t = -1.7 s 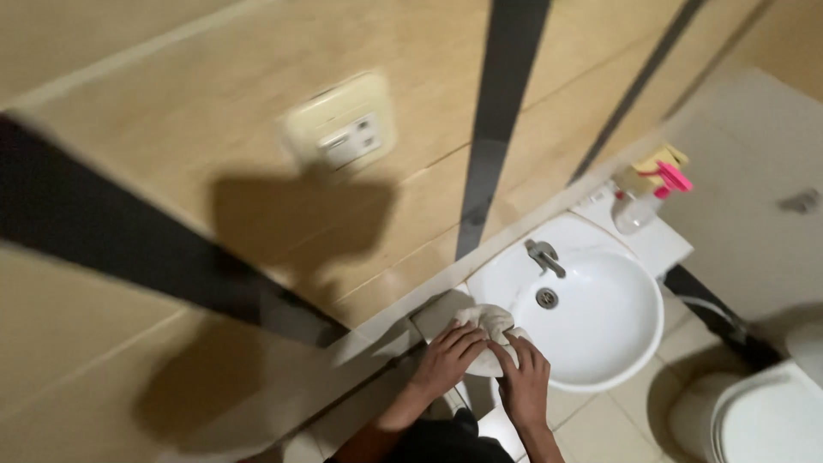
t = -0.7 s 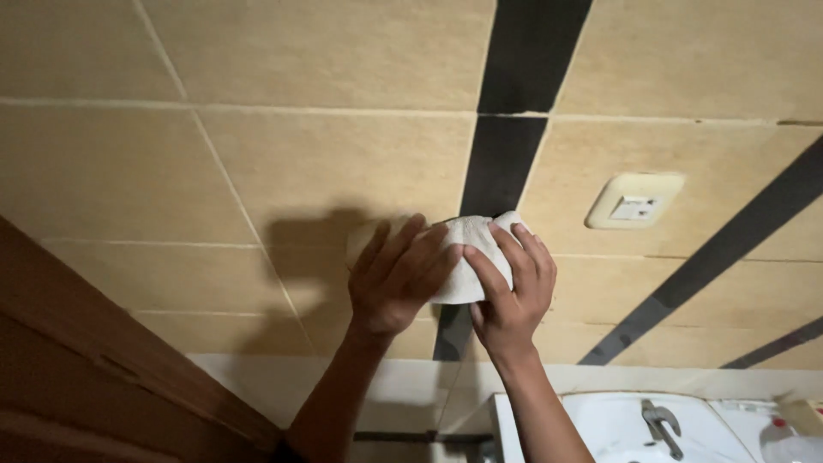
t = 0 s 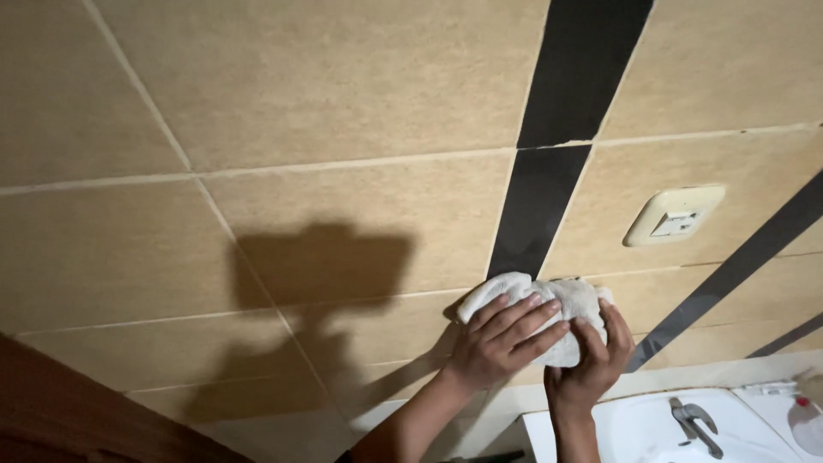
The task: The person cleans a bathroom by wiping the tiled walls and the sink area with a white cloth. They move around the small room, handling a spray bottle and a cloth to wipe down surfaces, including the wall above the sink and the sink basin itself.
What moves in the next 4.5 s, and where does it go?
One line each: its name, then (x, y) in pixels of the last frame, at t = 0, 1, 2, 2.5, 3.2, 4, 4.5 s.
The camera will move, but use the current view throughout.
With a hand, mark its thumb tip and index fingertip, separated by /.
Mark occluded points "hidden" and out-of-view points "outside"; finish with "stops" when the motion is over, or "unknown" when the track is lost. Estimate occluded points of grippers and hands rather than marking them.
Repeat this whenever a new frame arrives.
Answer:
white cloth: (547, 315) (610, 300) (566, 305) (524, 310) (549, 307) (450, 319) (549, 311)
left hand: (544, 335)/(567, 320) (601, 316)/(629, 295) (572, 318)/(578, 303) (517, 320)/(530, 307) (550, 321)/(569, 305) (438, 329)/(444, 315) (556, 328)/(576, 307)
right hand: (563, 329)/(581, 319) (626, 307)/(645, 297) (585, 312)/(592, 302) (533, 321)/(535, 310) (574, 317)/(580, 304) (472, 329)/(455, 320) (567, 316)/(587, 307)

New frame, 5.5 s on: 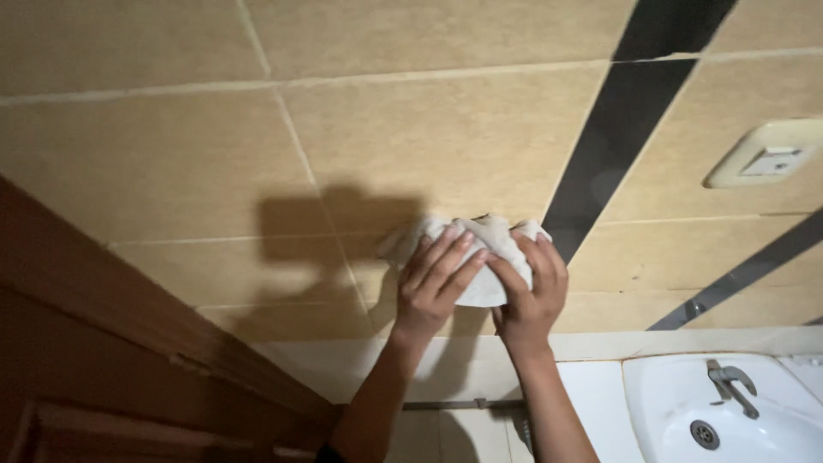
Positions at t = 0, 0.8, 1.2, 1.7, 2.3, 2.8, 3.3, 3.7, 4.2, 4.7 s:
white cloth: (473, 257) (526, 256) (567, 270) (576, 266) (554, 297) (592, 241) (562, 295) (557, 306) (572, 274) (544, 331)
left hand: (467, 266)/(483, 252) (521, 262)/(537, 248) (557, 287)/(574, 271) (567, 272)/(580, 257) (553, 305)/(566, 292) (587, 245)/(606, 229) (556, 308)/(568, 294) (552, 315)/(566, 302) (567, 283)/(579, 267) (537, 341)/(554, 325)
right hand: (493, 267)/(494, 254) (545, 275)/(545, 256) (592, 286)/(589, 272) (596, 275)/(598, 260) (580, 317)/(573, 297) (607, 242)/(620, 235) (580, 309)/(583, 297) (580, 323)/(572, 306) (587, 283)/(593, 274) (572, 355)/(558, 330)

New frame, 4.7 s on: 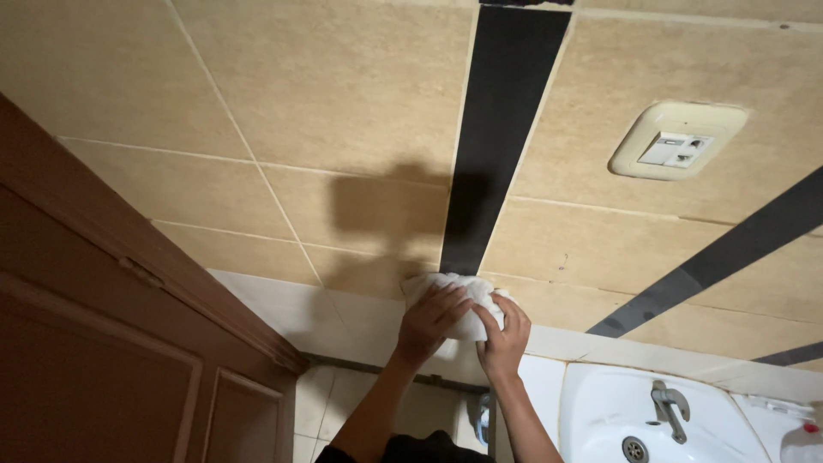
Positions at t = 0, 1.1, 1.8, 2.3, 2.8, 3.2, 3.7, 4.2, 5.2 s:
white cloth: (463, 304) (468, 297) (475, 241) (464, 271) (464, 267) (465, 235) (456, 287) (476, 233) (487, 234)
left hand: (453, 311)/(469, 298) (458, 301)/(469, 288) (471, 238)/(479, 224) (463, 277)/(466, 260) (455, 267)/(465, 251) (458, 231)/(465, 214) (450, 287)/(453, 272) (468, 228)/(473, 213) (478, 227)/(486, 210)
right hand: (490, 334)/(477, 305) (489, 326)/(479, 294) (492, 247)/(488, 229) (484, 289)/(478, 264) (487, 286)/(476, 257) (481, 241)/(478, 221) (474, 309)/(465, 279) (486, 238)/(484, 213) (500, 238)/(502, 218)

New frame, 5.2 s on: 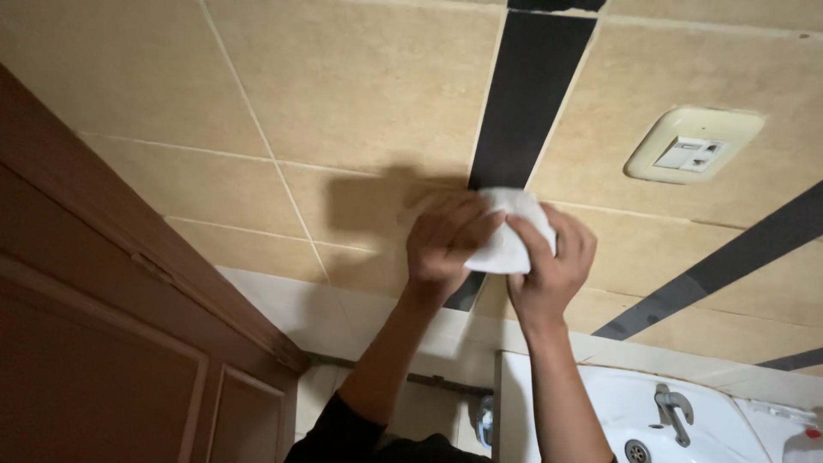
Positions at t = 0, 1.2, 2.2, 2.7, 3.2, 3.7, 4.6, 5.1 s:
white cloth: (499, 231) (469, 244) (417, 241) (409, 260) (406, 234) (397, 255) (400, 231) (400, 277)
left hand: (490, 225)/(499, 208) (466, 248)/(475, 229) (409, 241)/(423, 230) (404, 259)/(416, 248) (395, 231)/(407, 218) (393, 254)/(402, 243) (396, 231)/(403, 219) (394, 274)/(404, 264)
right hand: (510, 236)/(514, 216) (495, 262)/(491, 234) (446, 265)/(439, 236) (435, 277)/(432, 254) (435, 251)/(424, 226) (420, 268)/(418, 248) (421, 245)/(421, 229) (422, 292)/(417, 272)

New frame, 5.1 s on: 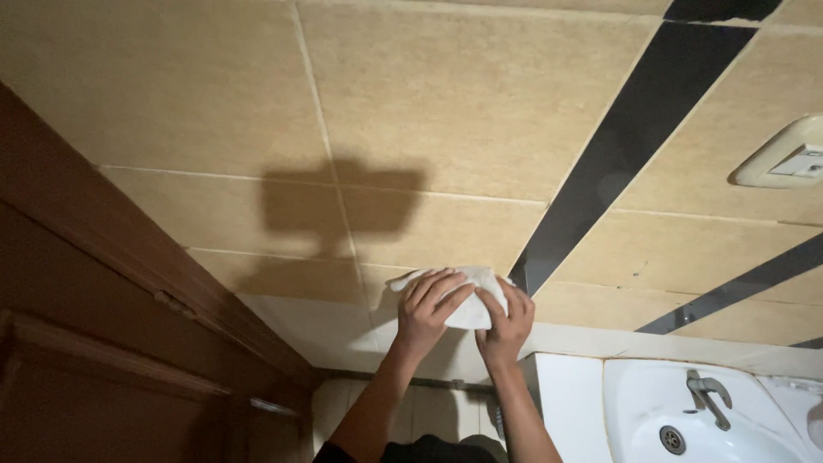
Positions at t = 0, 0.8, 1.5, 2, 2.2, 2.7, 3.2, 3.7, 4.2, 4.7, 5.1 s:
white cloth: (463, 296) (465, 279) (462, 244) (450, 292) (449, 282) (453, 247) (446, 285) (457, 242) (455, 248) stops
left hand: (459, 294)/(472, 284) (465, 278)/(476, 268) (459, 242)/(472, 232) (448, 288)/(456, 282) (449, 284)/(461, 276) (452, 242)/(463, 234) (443, 284)/(455, 276) (457, 239)/(468, 231) stops
right hand: (482, 308)/(480, 290) (482, 286)/(487, 274) (481, 249)/(487, 236) (472, 304)/(469, 289) (470, 293)/(472, 278) (476, 254)/(477, 239) (476, 299)/(466, 283) (480, 246)/(480, 237) (476, 253)/(481, 243) (471, 248)/(481, 244) (478, 250)/(480, 238)

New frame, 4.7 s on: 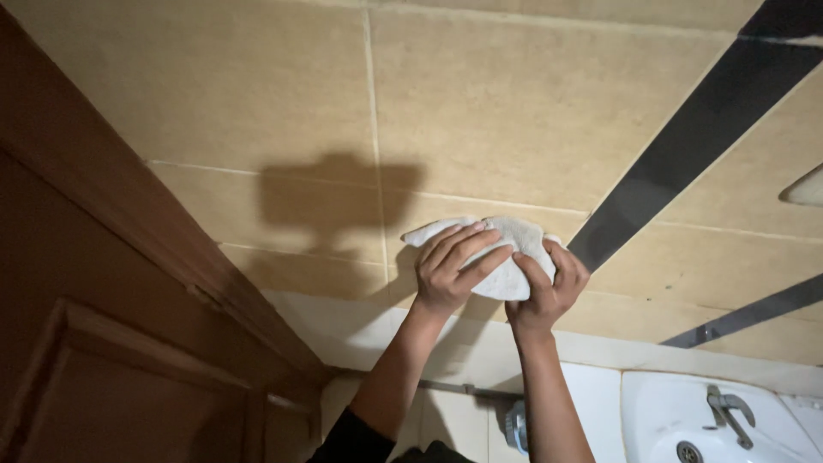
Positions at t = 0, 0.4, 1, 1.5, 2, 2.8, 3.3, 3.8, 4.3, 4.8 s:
white cloth: (495, 255) (491, 256) (479, 285) (485, 265) (482, 276) (471, 281) (489, 267) (512, 287) (568, 250) (542, 281)
left hand: (494, 252)/(509, 247) (494, 249)/(509, 243) (478, 278)/(492, 272) (484, 263)/(500, 255) (479, 273)/(494, 265) (468, 277)/(486, 271) (486, 266)/(502, 259) (507, 289)/(525, 278) (564, 254)/(581, 241) (541, 283)/(556, 273)
right hand: (508, 257)/(520, 253) (516, 259)/(520, 247) (503, 296)/(501, 280) (506, 273)/(510, 261) (509, 293)/(503, 271) (492, 288)/(493, 275) (516, 275)/(514, 259) (536, 298)/(533, 280) (582, 255)/(594, 239) (561, 292)/(561, 274)

